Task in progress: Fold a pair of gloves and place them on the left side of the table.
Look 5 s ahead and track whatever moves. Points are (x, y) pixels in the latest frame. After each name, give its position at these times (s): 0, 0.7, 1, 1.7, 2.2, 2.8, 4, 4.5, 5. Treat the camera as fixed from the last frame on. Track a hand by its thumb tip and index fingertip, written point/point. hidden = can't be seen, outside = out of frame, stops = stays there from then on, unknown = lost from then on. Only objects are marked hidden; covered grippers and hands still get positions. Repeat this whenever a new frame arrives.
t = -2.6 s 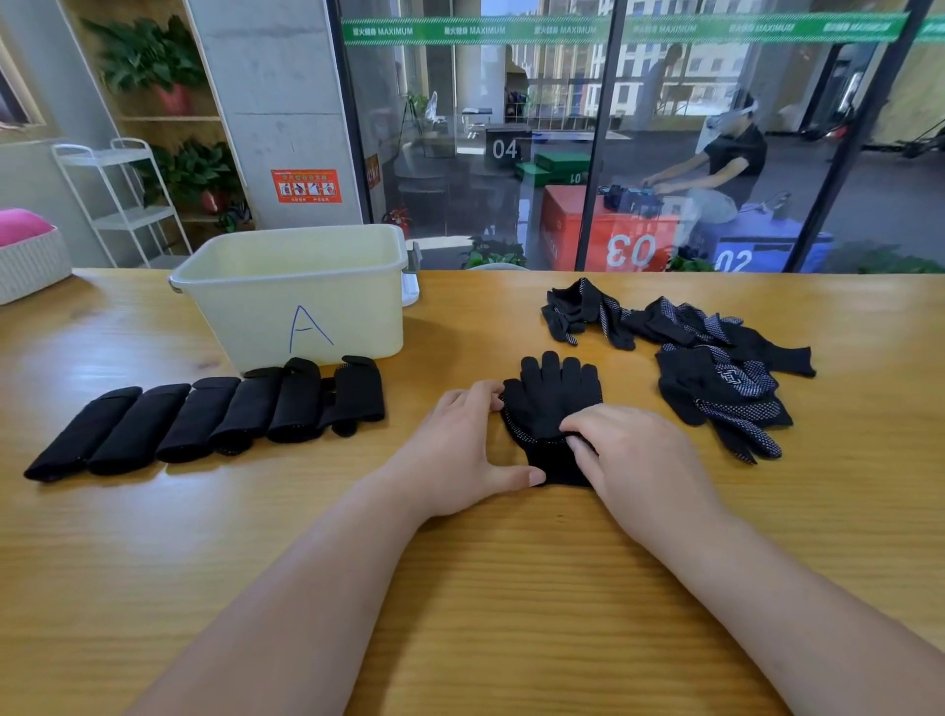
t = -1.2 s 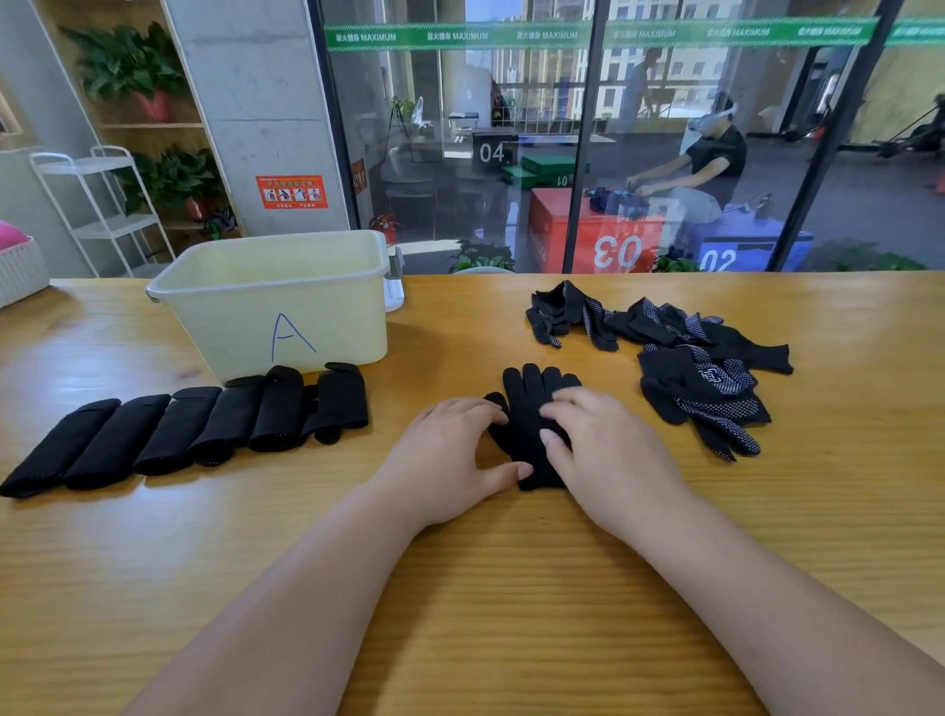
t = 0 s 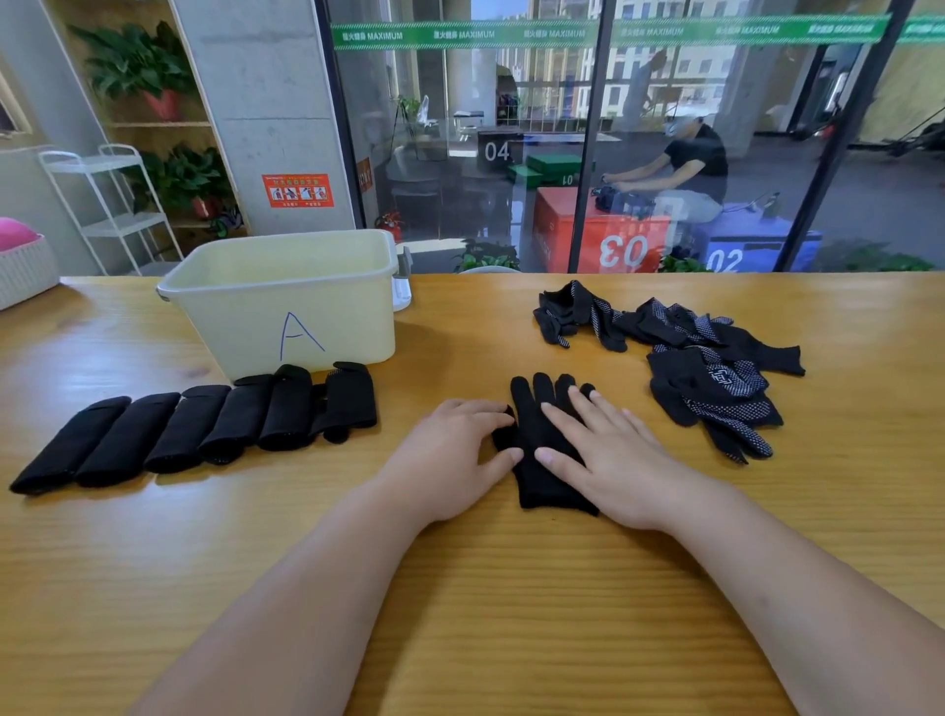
left hand: (520, 448)/(515, 412) (532, 476)/(533, 452) (532, 471)/(532, 461) (533, 469)/(532, 455) (527, 437)/(514, 417) (542, 456)/(537, 436) (531, 430)/(529, 416) (519, 418)/(521, 393) (516, 409)/(524, 385)
right hand: (542, 448)/(547, 397) (575, 504)/(573, 476) (573, 489)/(567, 469) (573, 467)/(576, 463) (570, 436)/(576, 422) (574, 444)/(562, 444) (575, 435)/(564, 429) (585, 433)/(577, 403) (577, 417)/(570, 407)

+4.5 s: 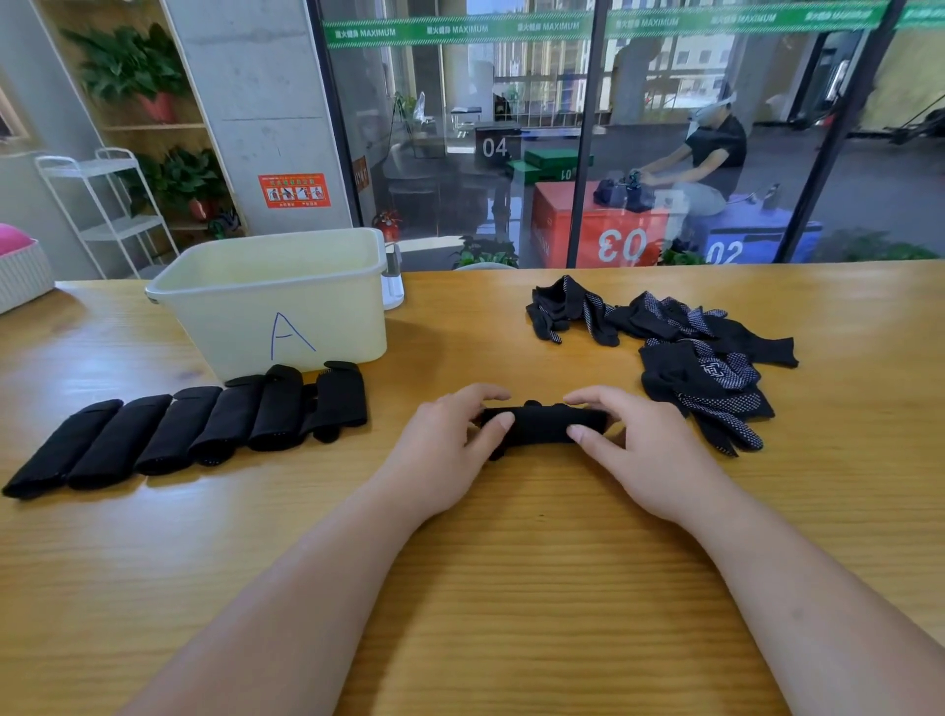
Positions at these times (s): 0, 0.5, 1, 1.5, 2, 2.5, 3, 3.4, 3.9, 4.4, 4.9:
pair of black gloves: (539, 424) (538, 429) (543, 432) (447, 465) (293, 499) (103, 517) (8, 536) stops
black dotted glove: (694, 394) (694, 394) (694, 394) (694, 394) (694, 394) (694, 394) (694, 394) (694, 394) (694, 394) (694, 394) (610, 418)
black dotted glove: (727, 372) (727, 372) (727, 372) (727, 372) (727, 372) (727, 372) (727, 372) (727, 372) (727, 372) (727, 372) (621, 383)
left hand: (507, 413)/(510, 388) (505, 404)/(513, 380) (537, 461)/(535, 402) (432, 454)/(446, 453) (250, 525)/(260, 513) outside/(16, 536) (69, 509)/(95, 477) (336, 439)/(343, 415) (563, 416)/(551, 391) (638, 411)/(611, 385) (555, 382)/(560, 362)
right hand: (573, 427)/(565, 398) (566, 412)/(560, 401) (553, 448)/(552, 395) (466, 468)/(457, 469) (286, 517)/(271, 503) (125, 544)/(105, 514) (164, 508)/(143, 475) (389, 447)/(374, 412) (608, 414)/(602, 381) (675, 416)/(689, 389) (644, 389)/(621, 379)

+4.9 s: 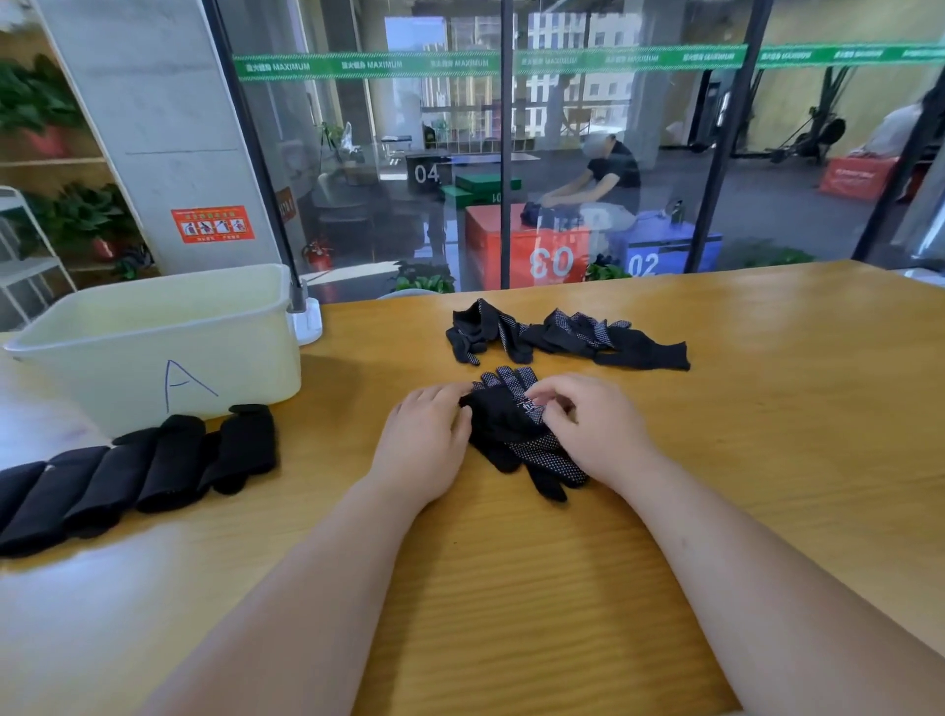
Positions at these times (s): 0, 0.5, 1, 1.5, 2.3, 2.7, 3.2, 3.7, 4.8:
black dotted glove: (515, 437) (495, 451) (418, 322) (429, 415) (380, 381) (365, 292) (406, 433) (397, 450) (395, 463)
black dotted glove: (526, 402) (505, 411) (519, 412) (504, 408) (486, 426) stops
left hand: (465, 406)/(470, 385) (466, 422)/(459, 414) (405, 307)/(396, 303) (441, 462)/(446, 443) (369, 310)/(384, 323) (353, 276)/(363, 280) (410, 457)/(409, 436) (411, 462)/(404, 413) (428, 494)/(417, 433)
right hand: (548, 405)/(527, 398) (523, 423)/(506, 415) (535, 409)/(521, 401) (507, 439)/(503, 413) (498, 416)/(493, 426) (504, 410)/(495, 414) (445, 441)/(427, 408) (421, 452)/(424, 422) (417, 520)/(421, 453)

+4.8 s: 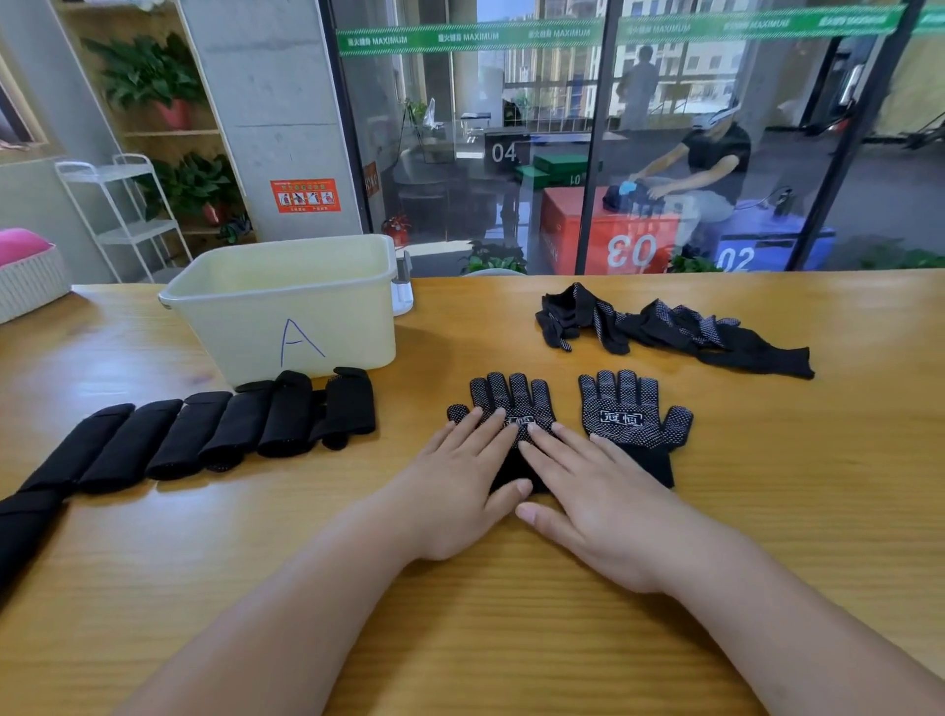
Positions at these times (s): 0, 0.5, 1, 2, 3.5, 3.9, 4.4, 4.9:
black dotted glove: (626, 424) (626, 424) (626, 424) (643, 445) (517, 428) (517, 443) stops
left hand: (526, 476)/(514, 413) (564, 433)/(537, 386) (546, 414)/(550, 386) (523, 484)/(527, 456) (528, 489)/(474, 385) (528, 491)/(473, 386) (531, 493)/(476, 388) (533, 502)/(477, 389)
right hand: (520, 500)/(520, 434) (577, 424)/(599, 385) (607, 445)/(604, 406) (672, 437)/(655, 412) (549, 460)/(542, 451) (539, 477)/(534, 470) (542, 491)/(531, 464) (549, 496)/(537, 483)

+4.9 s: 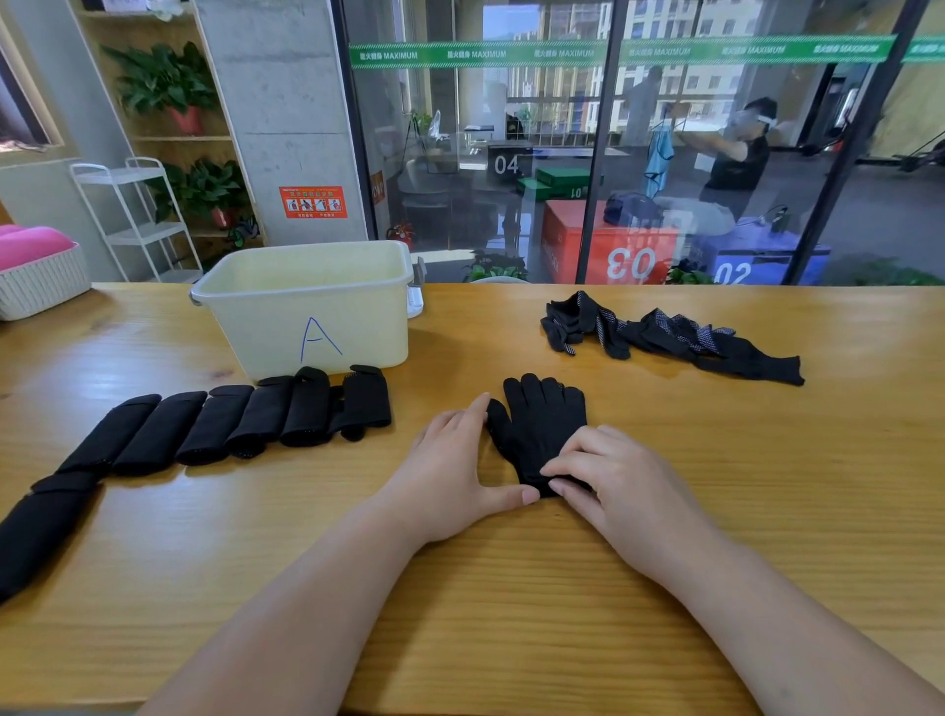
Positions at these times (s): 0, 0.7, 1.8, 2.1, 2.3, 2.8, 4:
black dotted glove: (527, 443) (527, 443) (527, 443) (527, 443) (527, 443) (527, 443) (553, 441)
black dotted glove: (540, 425) (546, 424) (536, 403) (536, 403) (536, 403) (536, 403) (557, 423)
left hand: (541, 490)/(489, 386) (533, 460)/(492, 396) (521, 457)/(495, 401) (496, 436)/(480, 381) (493, 435)/(477, 384) (496, 434)/(486, 392) (539, 491)/(534, 474)
right hand: (555, 486)/(544, 474) (555, 460)/(540, 439) (506, 414)/(519, 381) (482, 405)/(506, 373) (481, 401)/(504, 366) (503, 395)/(513, 371) (569, 500)/(563, 480)

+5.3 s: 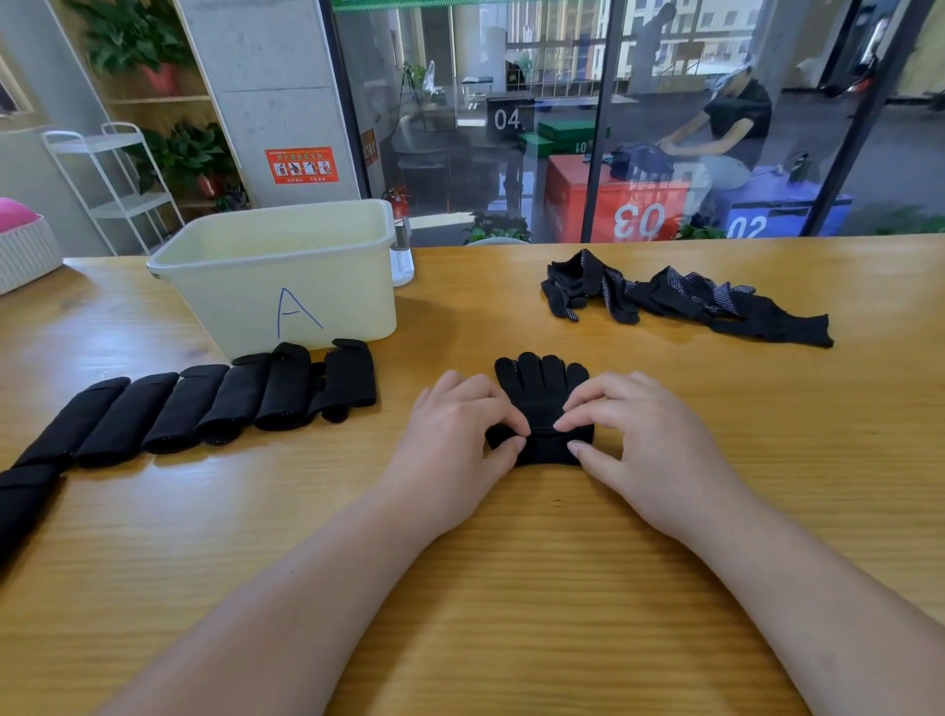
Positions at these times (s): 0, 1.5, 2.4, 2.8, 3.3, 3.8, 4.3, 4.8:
black dotted glove: (542, 422) (543, 417) (541, 419) (541, 420) (544, 410) (527, 404) (416, 390) (379, 359)
black dotted glove: (542, 412) (544, 410) (542, 416) (541, 416) (545, 406) (527, 403) (415, 389) (378, 357)
left hand: (521, 437)/(525, 431) (515, 417)/(520, 416) (506, 416)/(501, 384) (504, 396)/(498, 384) (531, 444)/(536, 383) (505, 424)/(509, 367) (365, 382)/(367, 345) (364, 380)/(367, 352)
right hand: (572, 447)/(559, 435) (586, 431)/(561, 426) (579, 423)/(575, 384) (577, 395)/(579, 386) (553, 429)/(547, 379) (552, 411)/(528, 376) (449, 390)/(439, 363) (407, 370)/(405, 346)

